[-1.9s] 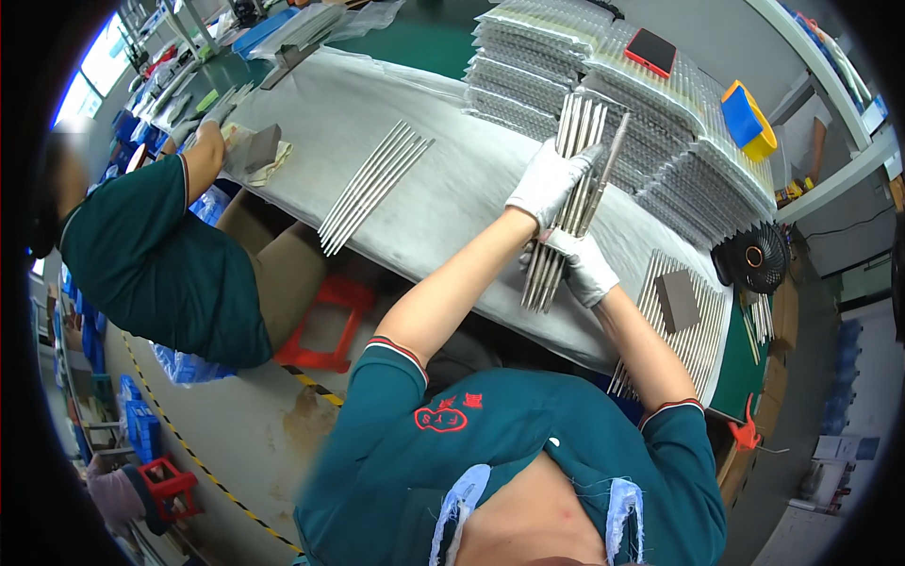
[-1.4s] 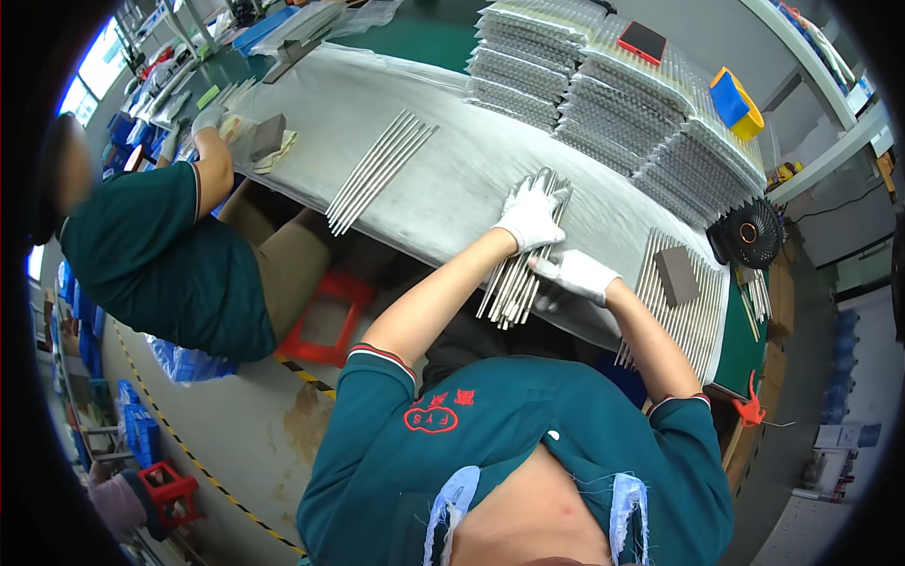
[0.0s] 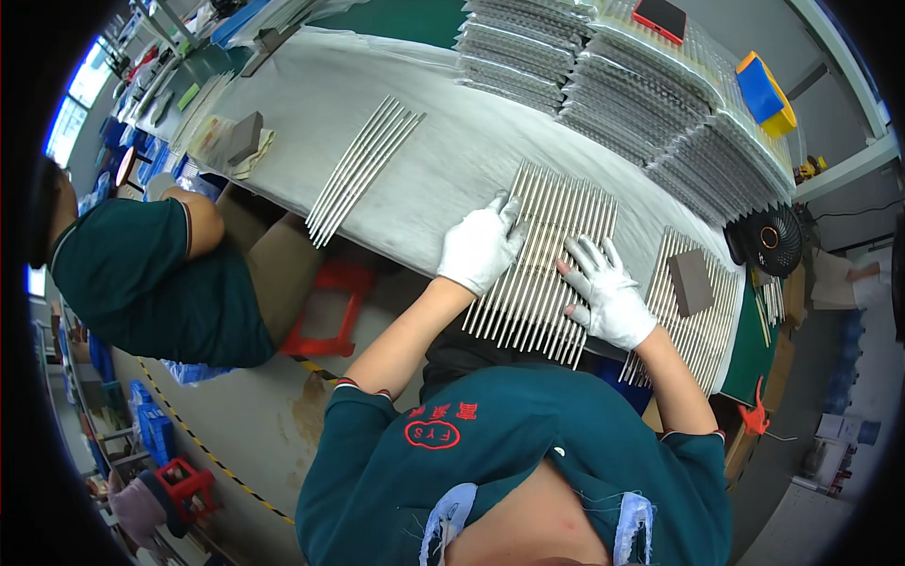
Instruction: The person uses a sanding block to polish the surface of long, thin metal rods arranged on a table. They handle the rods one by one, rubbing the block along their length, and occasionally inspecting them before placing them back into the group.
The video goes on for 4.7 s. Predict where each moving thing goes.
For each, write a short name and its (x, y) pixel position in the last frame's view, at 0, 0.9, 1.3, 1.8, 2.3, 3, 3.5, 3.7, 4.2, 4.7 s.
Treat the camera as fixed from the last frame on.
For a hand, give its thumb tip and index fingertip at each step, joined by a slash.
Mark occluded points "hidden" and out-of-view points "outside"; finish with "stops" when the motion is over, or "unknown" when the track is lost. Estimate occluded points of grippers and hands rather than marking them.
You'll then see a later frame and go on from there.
thin metal rod: hidden (493, 245) (498, 262) (529, 263) (515, 285) (513, 288) (528, 275) (532, 272) (546, 271) (478, 235)
left hand: (523, 226)/(515, 202) (469, 314)/(470, 326) (483, 306)/(468, 287) (492, 307)/(512, 327) (485, 308)/(503, 340) (491, 310)/(504, 332) (488, 316)/(498, 319) (488, 318)/(495, 316) (491, 320)/(490, 299) (455, 212)/(467, 199)
right hand: (565, 311)/(561, 263) (524, 303)/(509, 266) (507, 254)/(496, 240) (565, 229)/(537, 215) (556, 232)/(537, 226) (566, 228)/(540, 231) (582, 227)/(543, 238) (585, 226)/(542, 239) (609, 227)/(557, 233) (585, 326)/(594, 290)

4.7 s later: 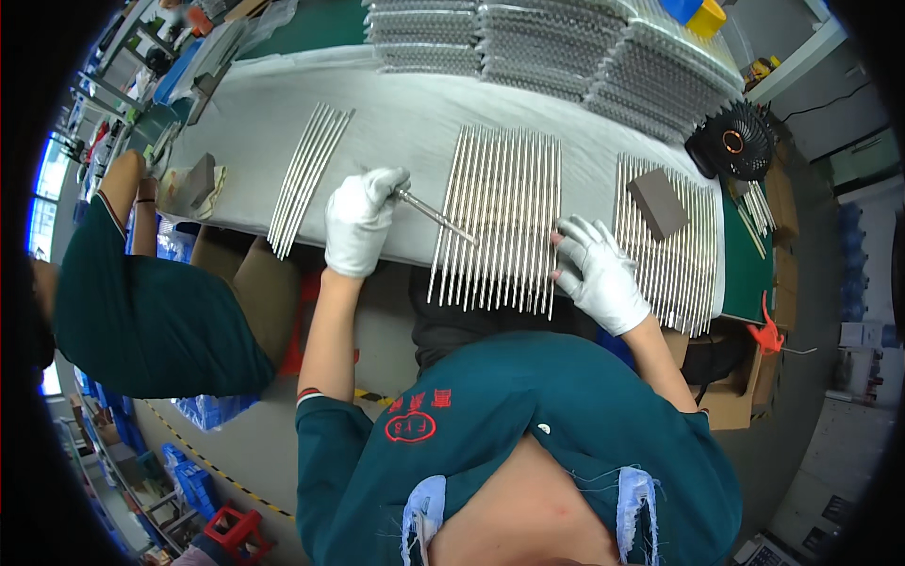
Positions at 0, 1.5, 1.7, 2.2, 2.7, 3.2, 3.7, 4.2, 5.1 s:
bunch of metal rods: (499, 215) (504, 215) (502, 219) (505, 220) (516, 220) stops
right hand: (555, 273)/(556, 235) (505, 148)/(513, 121) (505, 145)/(521, 118) (497, 171)/(504, 132) (508, 238)/(505, 184) (521, 244)/(516, 188) (513, 242)/(509, 188) (523, 243)/(518, 190) (663, 220)/(691, 186)

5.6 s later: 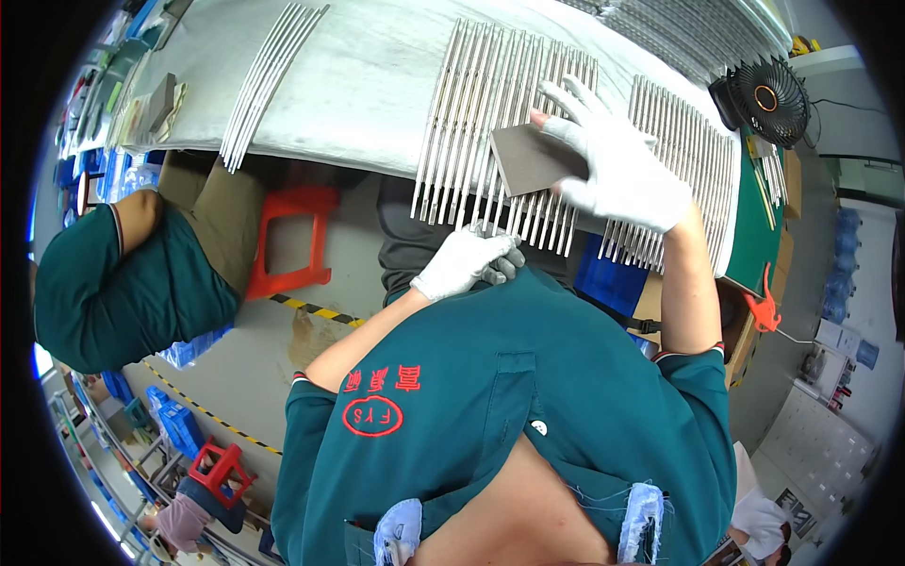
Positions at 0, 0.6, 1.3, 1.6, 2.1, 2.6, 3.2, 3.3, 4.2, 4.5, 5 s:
gray sanding block: (537, 157) (557, 113) (530, 190) (545, 191) (541, 189) (534, 191) (672, 176) (677, 175) (663, 170) (512, 189) (583, 170)
thin metal rod: hidden (530, 151) (534, 132) (528, 135) (530, 134) (530, 134) (531, 138) (530, 139) (531, 139) (533, 130) (532, 142)
left hand: (510, 238)/(518, 241) (507, 251)/(527, 264) (516, 252)/(532, 264) (518, 256)/(532, 274) (520, 261)/(534, 277) (522, 260)/(534, 277) (513, 262)/(531, 267) (513, 267)/(527, 272) (522, 250)/(533, 266) stops
right hand: (559, 187)/(540, 110) (544, 178)/(549, 96) (543, 268)/(517, 201) (556, 259)/(525, 206) (567, 263)/(525, 204) (560, 268)/(518, 211) (648, 205)/(672, 145) (603, 195)/(621, 128) (652, 206)/(670, 141) (528, 257)/(487, 191) (582, 228)/(566, 151)

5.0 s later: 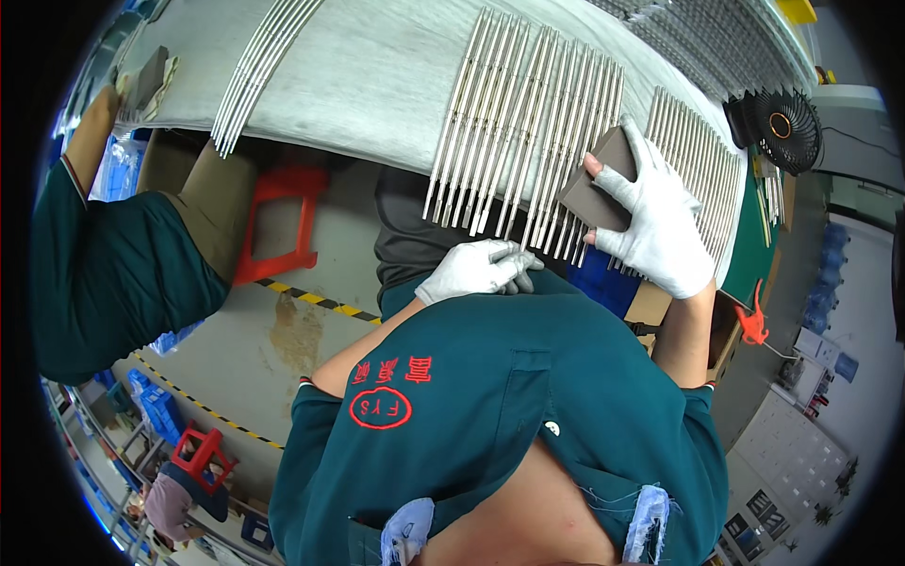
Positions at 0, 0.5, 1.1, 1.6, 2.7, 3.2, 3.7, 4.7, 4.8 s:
bunch of metal rods: (526, 130) (526, 130) (526, 130) (526, 130) (526, 130) (501, 124) (482, 121) stops
gray sanding block: (602, 181) (549, 196) (563, 197) (534, 198) (690, 204) stops
thin metal rod: (547, 144) (550, 130) (550, 141) (552, 120) (551, 142) hidden hidden hidden hidden
left hand: (528, 260)/(536, 267) (526, 256)/(533, 272) (521, 254)/(504, 265) (522, 256)/(510, 260) (511, 267)/(523, 268) (465, 260)/(478, 256) (455, 238)/(475, 237) (431, 211)/(437, 217) (430, 224)/(432, 230)
right hand: (593, 237)/(586, 159) (552, 254)/(525, 187) (560, 256)/(537, 187) (537, 259)/(508, 193) (559, 207)/(564, 131) (480, 163)/(457, 111) (435, 151)/(412, 101) (476, 188)/(451, 136) (464, 193)/(425, 161)

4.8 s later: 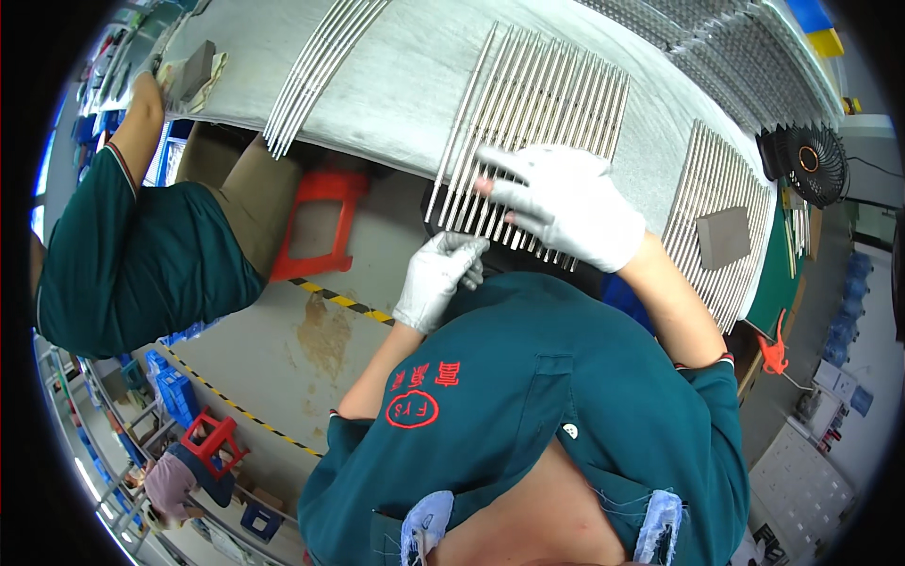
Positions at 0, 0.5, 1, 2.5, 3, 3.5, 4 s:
gray sanding block: (723, 238) (720, 235) (718, 233) (689, 213) (681, 178) (721, 216) (694, 209)
thin metal rod: (501, 139) (686, 179) (618, 257) (588, 233) (595, 234) stops
left hand: (478, 241)/(479, 247) (518, 272)/(506, 200) (579, 287)/(571, 307) (551, 273)/(550, 251) (559, 273)/(559, 257) stops
right hand: (515, 214)/(481, 182) (747, 207)/(721, 164) (695, 251)/(740, 202) (657, 246)/(664, 200) (648, 219)/(654, 169) (693, 252)/(702, 206) (661, 252)/(668, 201)

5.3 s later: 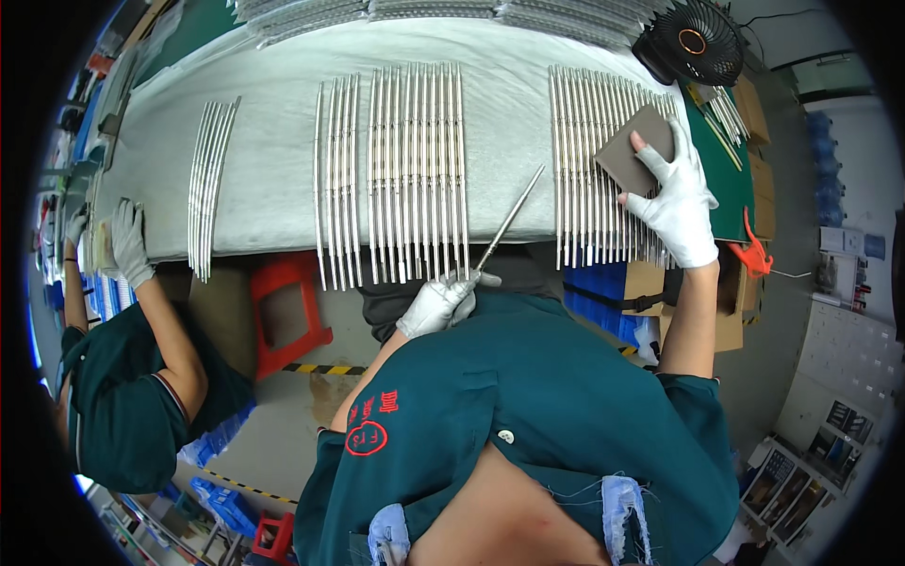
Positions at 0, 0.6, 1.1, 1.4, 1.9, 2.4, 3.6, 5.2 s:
gray sanding block: (636, 151) (625, 156) (625, 156) (625, 156) (625, 156) (625, 156) (591, 150) (512, 159)
thin metal rod: (503, 229) (543, 241) (512, 164) (490, 171) (499, 172) stops
thin metal rod: hidden hidden (465, 170) (465, 170) (463, 176) (647, 155) (474, 167) (474, 167)
thin metal rod: hidden hidden hidden hidden hidden (456, 170) (473, 233) (480, 234)
left hand: (476, 270)/(497, 280) (483, 308)/(497, 301) (440, 294)/(454, 285) (481, 284)/(490, 282) (482, 276)/(482, 286) (437, 294)/(457, 290) (460, 266)/(480, 285) (470, 267)/(484, 264)
right hand: (623, 201)/(630, 138) (549, 224)/(540, 229) (521, 227)/(503, 213) (504, 232)/(486, 210) (500, 247)/(475, 219) (756, 173)/(722, 130) (600, 203)/(608, 131) (534, 204)/(505, 157)

